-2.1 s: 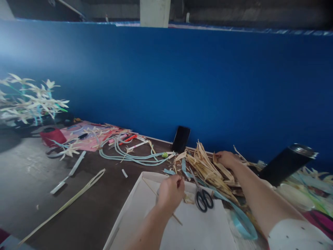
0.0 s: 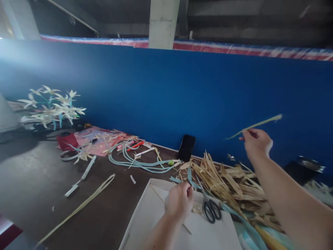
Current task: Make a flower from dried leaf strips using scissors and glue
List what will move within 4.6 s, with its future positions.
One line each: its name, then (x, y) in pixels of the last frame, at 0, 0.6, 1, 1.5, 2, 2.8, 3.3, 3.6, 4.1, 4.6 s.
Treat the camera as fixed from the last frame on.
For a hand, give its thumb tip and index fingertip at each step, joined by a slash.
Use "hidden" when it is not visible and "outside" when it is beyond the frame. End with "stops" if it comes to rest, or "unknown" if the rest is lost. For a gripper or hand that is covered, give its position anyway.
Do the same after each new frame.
long pale green leaf strip: (254, 126) (207, 188) (199, 190) (201, 196) (199, 201) (198, 202) (198, 201) (197, 201) (196, 202) (198, 200)
left hand: (190, 187)/(190, 193) (188, 183)/(189, 187) (201, 196)/(198, 191) (204, 201)/(199, 199) (199, 199)/(197, 204) (195, 203)/(197, 202) (198, 199)/(195, 201) (197, 198)/(197, 205) (196, 204)/(196, 201) (198, 214)/(198, 213)
right hand: (244, 130)/(245, 130) (213, 187)/(211, 184) (203, 191)/(199, 186) (205, 192)/(202, 192) (204, 195)/(201, 197) (200, 195)/(199, 198) (201, 197)/(200, 203) (202, 197)/(199, 202) (200, 198)/(198, 200) (204, 197)/(200, 198)

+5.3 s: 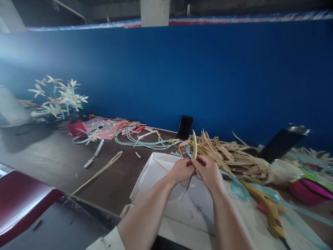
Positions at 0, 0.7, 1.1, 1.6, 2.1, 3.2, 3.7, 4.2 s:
long pale green leaf strip: (194, 159) (201, 154) (197, 154) (196, 153) (194, 154) (198, 156) (201, 165) (189, 174)
left hand: (192, 168)/(195, 172) (196, 169)/(197, 169) (195, 169)/(196, 170) (194, 164)/(195, 169) (191, 167)/(192, 168) (194, 162)/(192, 167) (196, 172)/(197, 175) (187, 157)/(187, 159)
right hand: (194, 159)/(194, 160) (202, 155)/(202, 153) (198, 158)/(198, 154) (197, 159)/(196, 155) (195, 160)/(194, 157) (198, 157)/(195, 158) (203, 154)/(202, 158) (192, 159)/(191, 164)

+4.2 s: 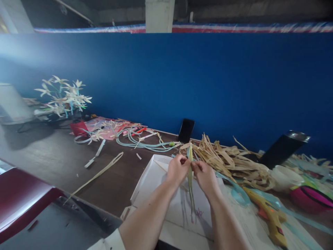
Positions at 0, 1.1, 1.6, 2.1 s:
long pale green leaf strip: (190, 177) (190, 185) (185, 184) (187, 190)

